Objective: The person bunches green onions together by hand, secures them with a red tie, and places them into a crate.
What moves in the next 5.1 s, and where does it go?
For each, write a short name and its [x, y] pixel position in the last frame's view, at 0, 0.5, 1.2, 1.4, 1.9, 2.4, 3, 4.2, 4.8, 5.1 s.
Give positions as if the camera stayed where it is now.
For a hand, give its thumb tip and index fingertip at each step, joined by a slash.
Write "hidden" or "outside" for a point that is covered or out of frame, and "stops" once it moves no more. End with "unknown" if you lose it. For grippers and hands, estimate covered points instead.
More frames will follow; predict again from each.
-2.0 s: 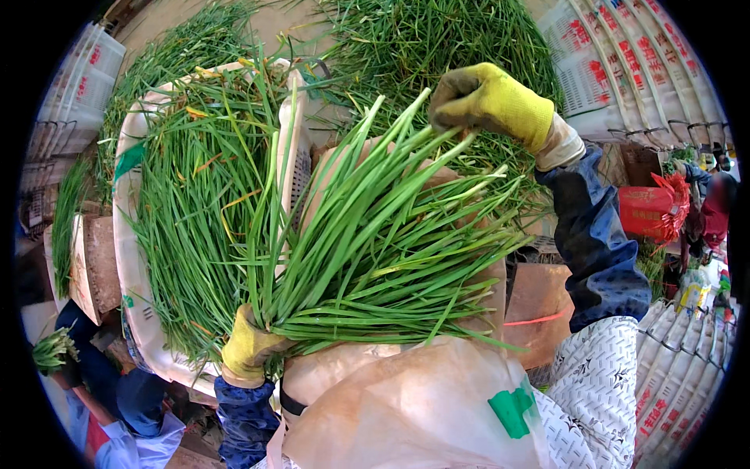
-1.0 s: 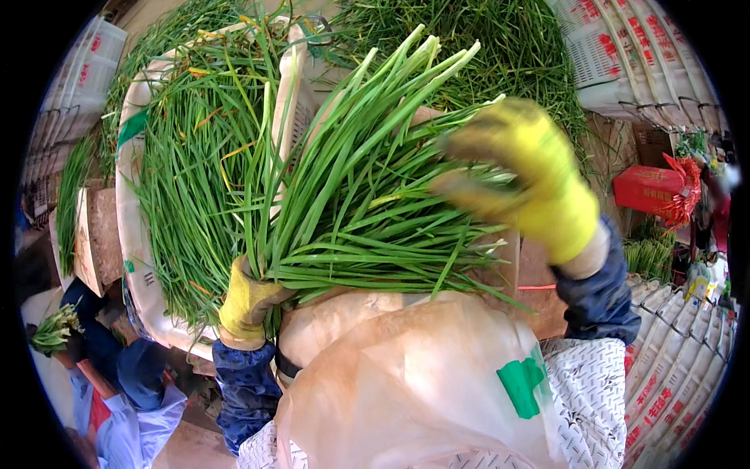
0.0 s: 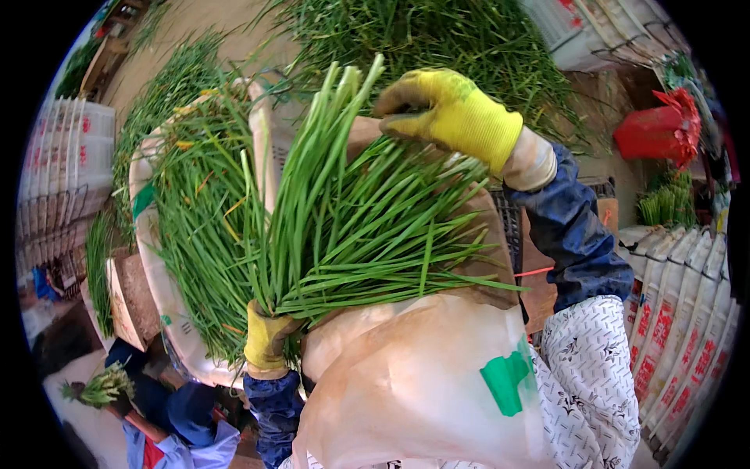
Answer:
left hand: [303, 310]/[292, 293] [305, 315]/[292, 293] [303, 317]/[290, 297] [306, 311]/[293, 291] [313, 309]/[299, 287] [317, 303]/[302, 282] [316, 305]/[301, 282] [303, 302]/[292, 283] [301, 305]/[293, 287] [308, 306]/[293, 287]
right hand: [388, 127]/[381, 92] [388, 133]/[381, 115] [383, 147]/[368, 129] [403, 116]/[389, 97] [412, 128]/[432, 99] [378, 138]/[372, 126] [411, 135]/[411, 131] [490, 58]/[477, 52] [396, 153]/[406, 113] [424, 68]/[419, 67]

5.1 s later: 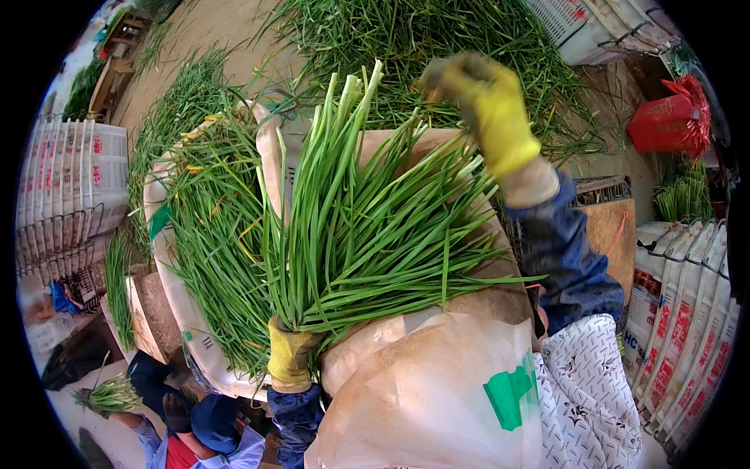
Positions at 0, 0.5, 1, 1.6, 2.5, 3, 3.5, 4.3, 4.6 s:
bunch of green onions: [363, 223] [369, 227] [364, 232] [370, 225] [359, 229] [361, 227] [360, 233] [266, 70] [459, 144]
left hand: [326, 322]/[312, 303] [328, 322]/[315, 304] [330, 325]/[315, 307] [327, 320]/[313, 300] [301, 318]/[292, 294] [308, 314]/[299, 290] [308, 319]/[295, 295] [399, 47]/[397, 33] [506, 168]/[505, 136]
right hand: [425, 83]/[421, 81] [410, 12]/[414, 15] [352, 87]/[344, 73] [395, 57]/[377, 45] [459, 141]/[448, 133] [542, 53]/[534, 42] [522, 216]/[520, 196] [520, 35]/[405, 30] [528, 88]/[483, 86]

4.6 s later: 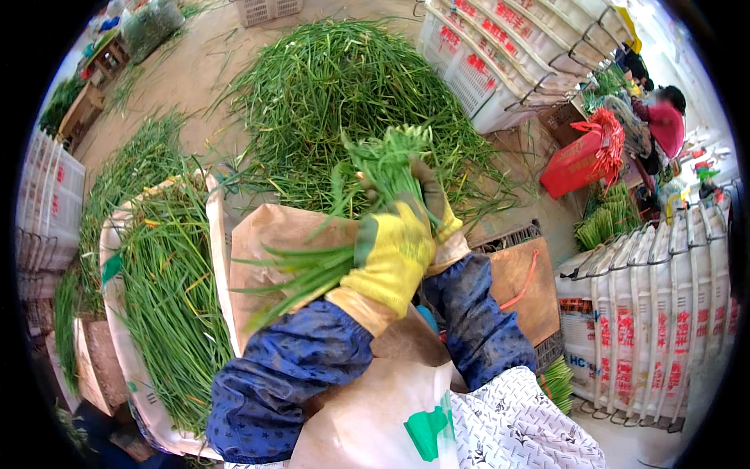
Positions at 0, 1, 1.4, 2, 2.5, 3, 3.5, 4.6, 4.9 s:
bunch of green onions: [369, 211] [270, 264] [260, 284] [262, 292] [249, 269] [240, 287] [257, 298] stops
left hand: [408, 226]/[405, 201] [229, 279]/[236, 235] [196, 291]/[229, 237] [196, 276]/[227, 219] [202, 269]/[220, 225] [182, 285]/[204, 239] [242, 398]/[236, 372] [222, 313]/[218, 258] [207, 305]/[233, 225]
right hand: [424, 160]/[389, 163] [355, 326]/[340, 258] [340, 333]/[317, 279] [314, 336]/[271, 295] [275, 346]/[268, 337] [286, 323]/[246, 236] [301, 307]/[319, 203] [306, 341]/[288, 266] [302, 322]/[295, 272]

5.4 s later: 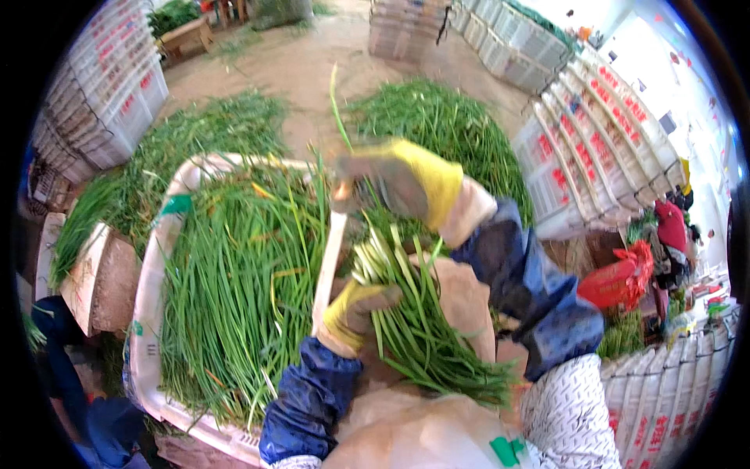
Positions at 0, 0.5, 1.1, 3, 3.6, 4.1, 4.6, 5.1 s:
bunch of green onions: [420, 317] [408, 322] [410, 311] [397, 321] [407, 312] [408, 309] [406, 313] [407, 316]
left hand: [397, 295]/[409, 243] [367, 296]/[404, 245] [348, 255]/[390, 227] [352, 274]/[387, 228] [387, 285]/[389, 242] [370, 277]/[379, 235] [382, 272]/[392, 234] [370, 267]/[384, 238]
right hand: [348, 177]/[336, 176] [457, 205]/[454, 159] [494, 190]/[498, 164] [373, 268]/[371, 263] [394, 218]/[373, 221] [463, 139]/[473, 126] [394, 285]/[411, 254] [374, 236]/[346, 219]

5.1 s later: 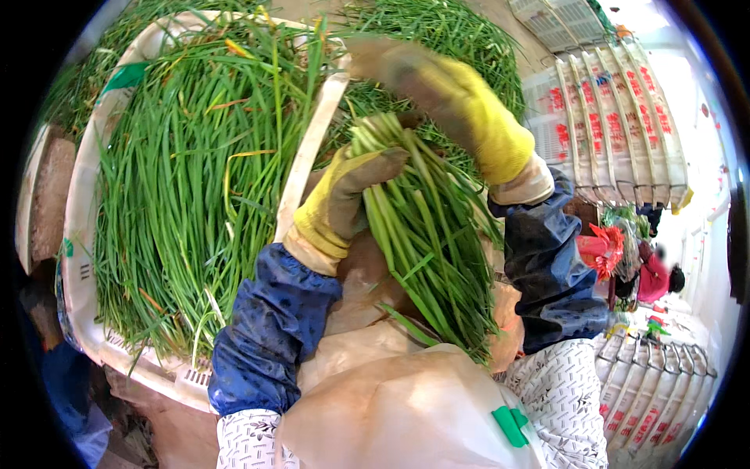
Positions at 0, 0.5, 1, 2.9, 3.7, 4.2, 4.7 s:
bunch of green onions: [428, 234] [432, 247] [419, 264] [562, 87] [449, 203] [445, 213] [445, 213]
left hand: [398, 156]/[414, 125] [403, 163]/[413, 131] [421, 227]/[435, 184] [600, 57]/[609, 55] [461, 306]/[460, 291] [451, 309]/[451, 301] [459, 319]/[455, 311]
right hand: [404, 118]/[377, 82] [468, 161]/[462, 148] [421, 261]/[428, 232] [527, 280]/[535, 265] [521, 270]/[533, 240] [485, 215]/[484, 211] [474, 249]/[479, 246]

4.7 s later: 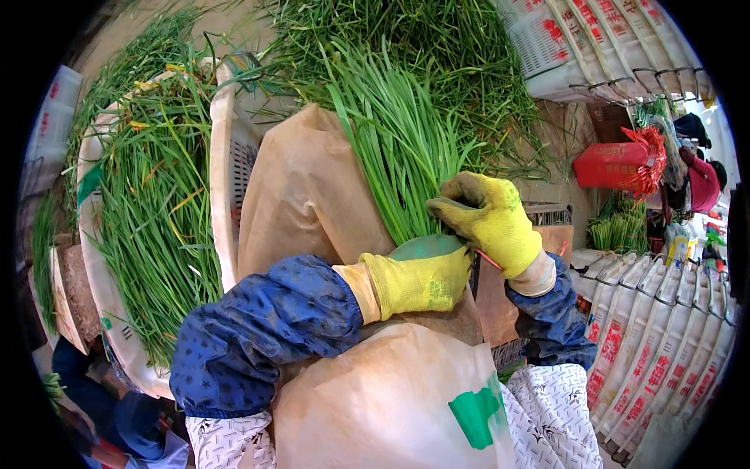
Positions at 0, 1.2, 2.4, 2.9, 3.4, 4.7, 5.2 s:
bunch of green onions: [404, 170] [408, 181] [406, 192] [390, 193] [391, 194] [417, 211] [414, 199]
left hand: [451, 291]/[448, 280] [437, 308]/[454, 293] [409, 332]/[428, 307] [421, 336]/[424, 319] [423, 334]/[428, 318] [436, 325]/[437, 314] [435, 319]/[436, 308]
right hand: [437, 207]/[447, 201] [512, 208]/[494, 209] [514, 134]/[520, 121] [410, 218]/[413, 175] [401, 205]/[412, 179] [407, 136]/[387, 119] [396, 133]/[382, 116]

